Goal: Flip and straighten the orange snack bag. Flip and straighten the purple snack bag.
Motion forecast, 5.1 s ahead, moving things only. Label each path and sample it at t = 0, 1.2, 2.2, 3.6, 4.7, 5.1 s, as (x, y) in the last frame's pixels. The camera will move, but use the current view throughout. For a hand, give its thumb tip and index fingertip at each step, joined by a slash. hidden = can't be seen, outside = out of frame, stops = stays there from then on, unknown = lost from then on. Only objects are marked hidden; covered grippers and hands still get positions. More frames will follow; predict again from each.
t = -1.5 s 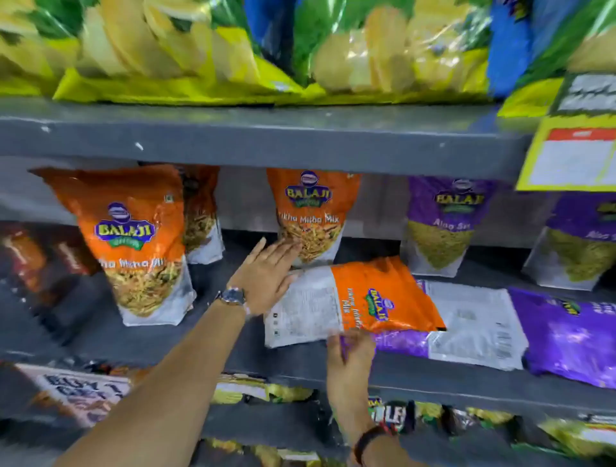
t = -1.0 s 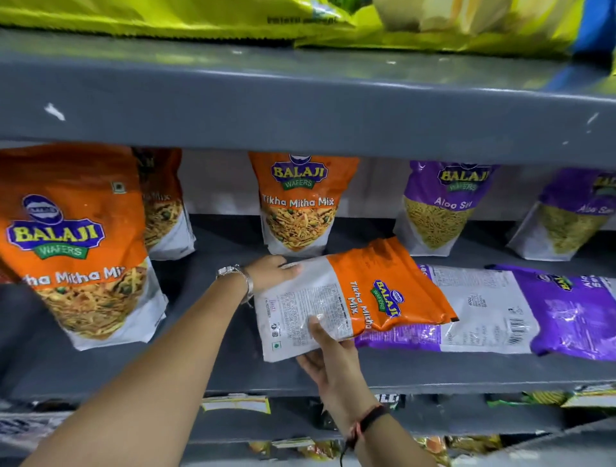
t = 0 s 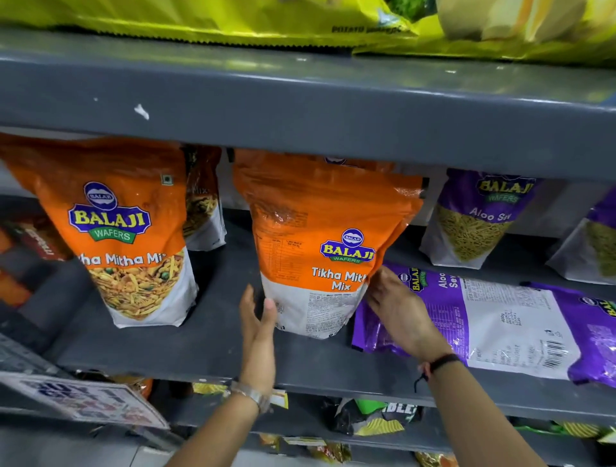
orange Balaji Tikha Mitha Mix bag: (322, 246) (305, 249) stops
purple Balaji Aloo Sev bag: (472, 323) (472, 323) (472, 323) (511, 269) (519, 278) (509, 271)
left hand: (276, 299)/(252, 279) (261, 293)/(252, 261) (300, 326)/(263, 302) (458, 288)/(445, 271) (486, 297)/(448, 274) (490, 306)/(465, 282)
right hand: (369, 287)/(361, 272) (340, 295)/(342, 269) (391, 306)/(416, 277) (568, 291)/(529, 277) (602, 337)/(543, 301) (540, 303)/(513, 291)

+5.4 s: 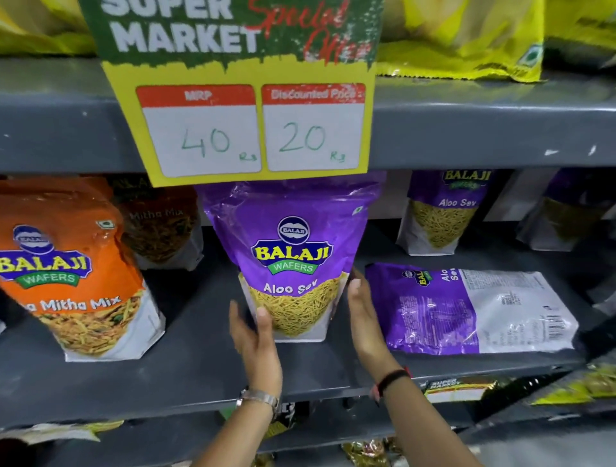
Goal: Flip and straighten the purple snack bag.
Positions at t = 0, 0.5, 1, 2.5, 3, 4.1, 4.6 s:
purple Balaji Aloo Sev bag: (291, 258) (267, 256) stops
purple Balaji Aloo Sev bag: (472, 310) (442, 310) (448, 265) (463, 251) (461, 247) (482, 257) (491, 255)
left hand: (262, 304)/(236, 296) (389, 331)/(373, 331) (449, 249)/(445, 235) (423, 269)/(425, 255) (451, 324)/(414, 281) (455, 330)/(421, 296) (455, 330)/(425, 297)
right hand: (352, 281)/(337, 271) (460, 275)/(454, 264) (496, 248)/(500, 250) (540, 283)/(517, 268) (484, 316)/(486, 276) (495, 332)/(497, 302) (495, 333)/(497, 302)

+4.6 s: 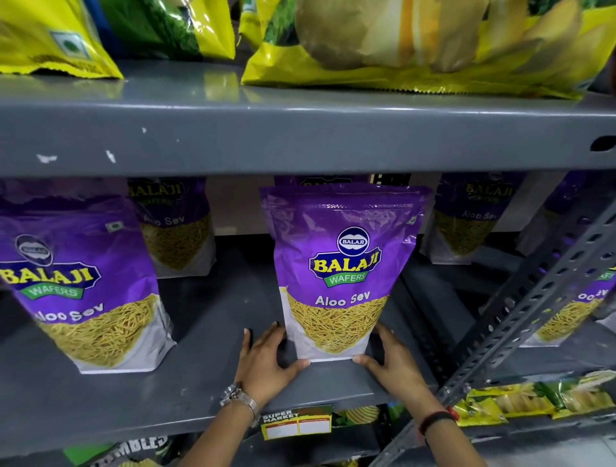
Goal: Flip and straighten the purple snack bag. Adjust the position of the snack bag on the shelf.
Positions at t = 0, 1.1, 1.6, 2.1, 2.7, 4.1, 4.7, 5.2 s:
purple Balaji Aloo Sev bag: (72, 279) (126, 277) (144, 282) (154, 283) (162, 280) (165, 330) stops
left hand: (308, 353)/(288, 317) (111, 373)/(98, 345) (120, 380)/(106, 346) (121, 378)/(109, 342) (121, 379)/(106, 337) outside outside outside
right hand: (354, 356)/(362, 321) (154, 372)/(179, 334) (158, 383)/(189, 340) (162, 380)/(190, 338) (164, 381)/(197, 330) outside outside outside

